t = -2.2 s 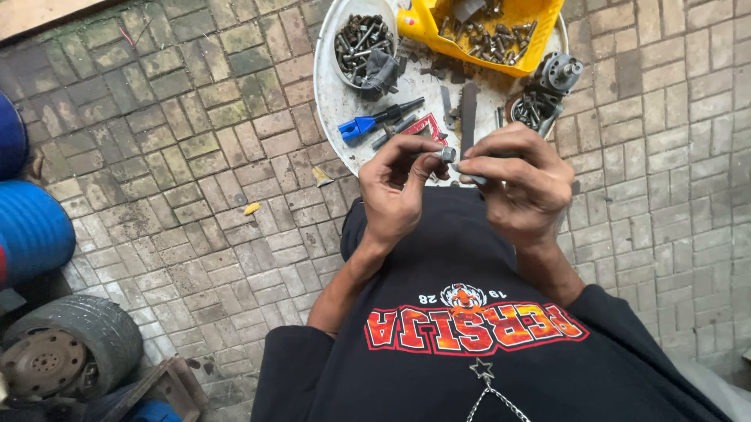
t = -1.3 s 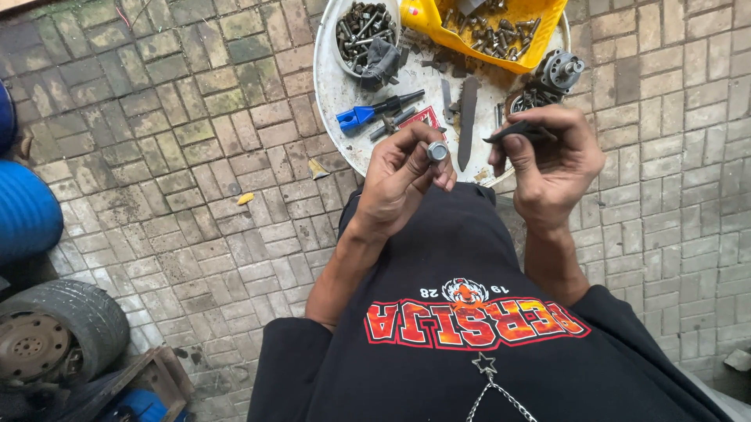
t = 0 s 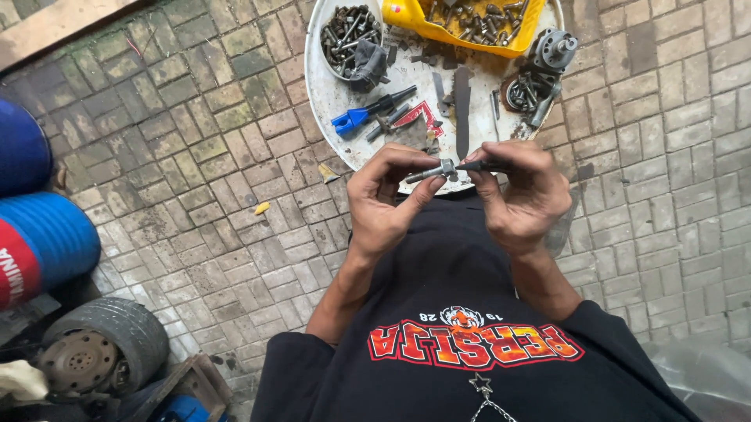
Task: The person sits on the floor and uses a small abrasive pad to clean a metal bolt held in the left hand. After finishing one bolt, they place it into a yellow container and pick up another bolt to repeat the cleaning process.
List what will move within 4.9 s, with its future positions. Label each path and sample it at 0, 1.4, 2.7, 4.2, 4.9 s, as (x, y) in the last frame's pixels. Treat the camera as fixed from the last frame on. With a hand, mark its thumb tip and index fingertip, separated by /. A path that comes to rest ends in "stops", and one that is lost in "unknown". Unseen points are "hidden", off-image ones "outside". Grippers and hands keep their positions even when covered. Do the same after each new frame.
silver hex-head bolt: (432, 172) (500, 126) (418, 112) (421, 134) (427, 120)
grey abrasive pad: (483, 165) (556, 130) (469, 119) (465, 141) (476, 134)
left hand: (443, 179)/(432, 161) (511, 121)/(509, 116) (431, 111)/(432, 103) (432, 132)/(432, 129) (440, 120)/(437, 115)
right hand: (469, 167)/(489, 147) (558, 150)/(530, 156) (463, 125)/(437, 135) (469, 143)/(444, 156) (477, 139)/(445, 149)

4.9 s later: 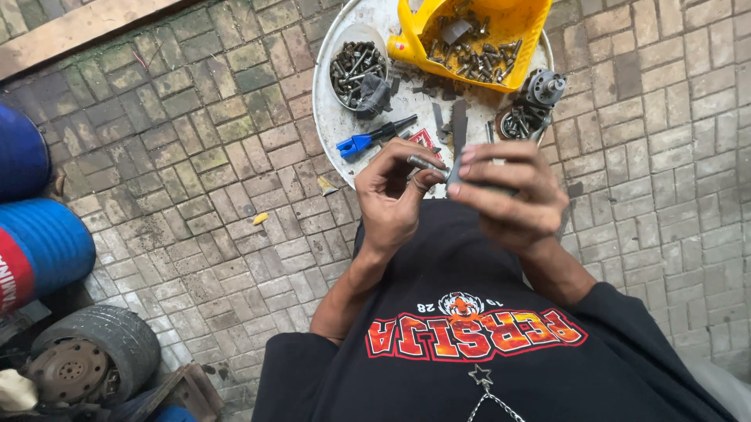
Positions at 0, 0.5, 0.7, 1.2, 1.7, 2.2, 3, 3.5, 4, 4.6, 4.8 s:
grey abrasive pad: (473, 183) (473, 178) (464, 199) (462, 186) (459, 182) (459, 174) (471, 169) (477, 165) (477, 173) (463, 184) (472, 168)
right hand: (473, 188)/(445, 194) (477, 185)/(450, 188) (464, 211)/(438, 213) (469, 187)/(442, 199) (465, 194)/(438, 194) (470, 188)/(443, 188) (479, 173)/(451, 180) (482, 165)/(457, 172) (484, 173)/(459, 182) (471, 199)/(446, 198) (479, 174)/(455, 180)

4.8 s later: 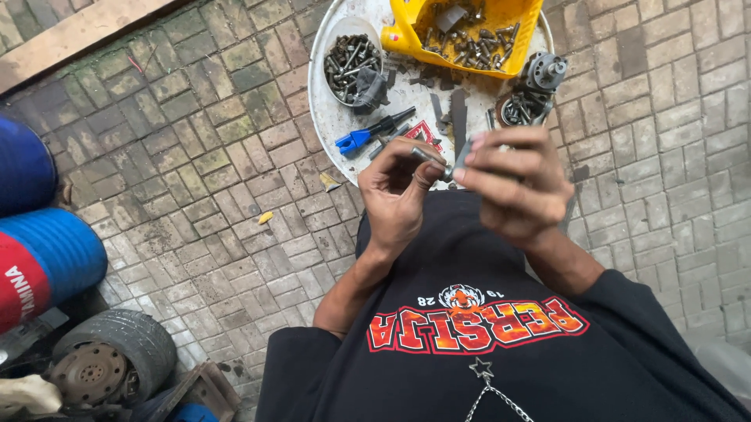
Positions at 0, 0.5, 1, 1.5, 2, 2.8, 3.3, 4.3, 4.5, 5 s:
grey abrasive pad: (471, 165) (467, 164) (471, 171) (470, 179) (466, 189) (459, 202) (462, 198) (459, 198) (459, 203) (463, 205)
right hand: (478, 171)/(454, 178) (467, 170)/(444, 171) (476, 179)/(451, 180) (475, 194)/(452, 191) (471, 205)/(447, 203) (460, 214)/(438, 214) (462, 216)/(439, 210) (465, 207)/(439, 212) stops

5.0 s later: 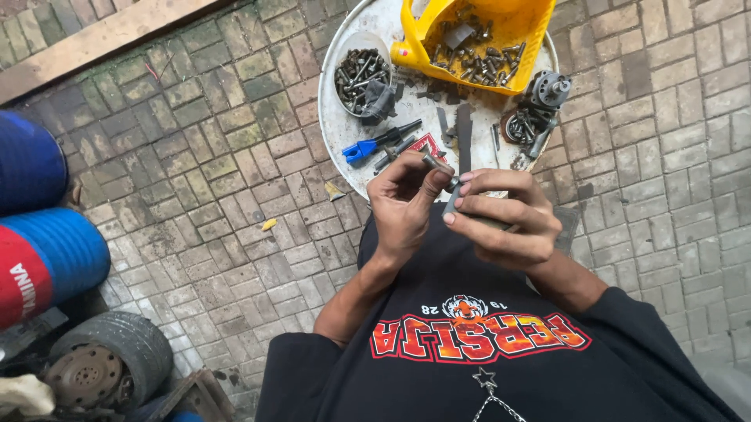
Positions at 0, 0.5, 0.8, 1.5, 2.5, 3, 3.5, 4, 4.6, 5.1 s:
grey abrasive pad: (467, 215) (468, 215) (466, 201) (478, 169) (465, 208) (466, 208) (476, 195) (471, 202) (470, 198) (468, 208)
left hand: (450, 169)/(448, 169) (443, 171)/(446, 175) (440, 170)/(443, 174) (431, 166)/(440, 166) (445, 171)/(445, 168) (448, 168)/(446, 165) (443, 170)/(447, 167) (448, 168)/(453, 163) stops
right hand: (471, 219)/(446, 225) (470, 218)/(449, 228) (474, 218)/(451, 213) (486, 177)/(464, 182) (466, 221)/(446, 226) (473, 225)/(450, 222) (482, 209)/(463, 213) (480, 219)/(459, 220) (469, 212)/(456, 213) (458, 215)/(452, 221)

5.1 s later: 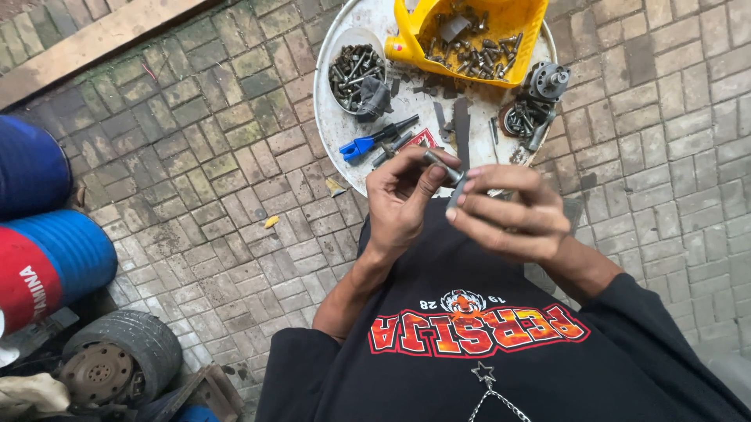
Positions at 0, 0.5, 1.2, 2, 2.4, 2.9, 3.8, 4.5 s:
right hand: (454, 213)/(448, 219) (477, 221)/(455, 216) (476, 214)/(453, 215) (475, 219)/(451, 217) (471, 213)/(456, 215) (471, 226)/(450, 221) (464, 224)/(448, 223) (469, 233)/(450, 223)

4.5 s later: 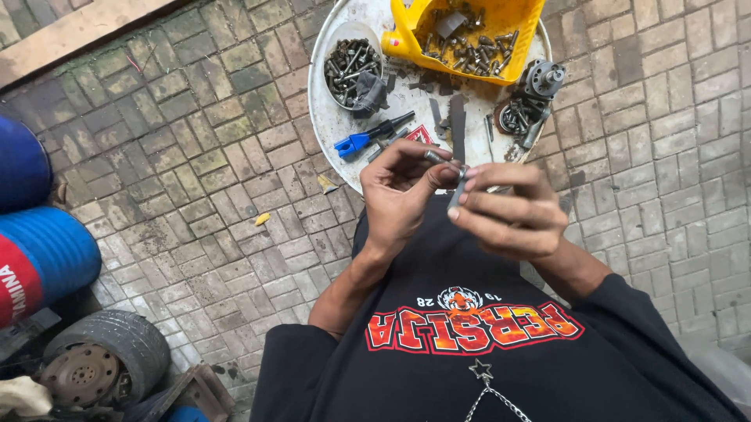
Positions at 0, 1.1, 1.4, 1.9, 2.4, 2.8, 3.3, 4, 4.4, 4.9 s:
grey abrasive pad: (465, 205) (480, 176) (474, 205) (468, 204) (473, 188) (470, 209) (478, 188) (475, 181) (470, 200) (479, 185)
left hand: (455, 164)/(446, 153) (457, 165)/(448, 155) (456, 166)/(450, 156) (450, 165)/(448, 154) (451, 162)/(450, 153) (459, 165)/(461, 154) (457, 164)/(458, 154) (455, 165)/(455, 155) (455, 164)/(456, 154) (461, 164)/(464, 156)
right hand: (471, 230)/(452, 220) (491, 195)/(469, 192) (481, 222)/(460, 219) (474, 218)/(456, 221) (481, 206)/(462, 204) (466, 216)/(457, 223) (484, 203)/(467, 207) (485, 196)/(463, 198) (477, 220)/(459, 219) (482, 201)/(468, 203)

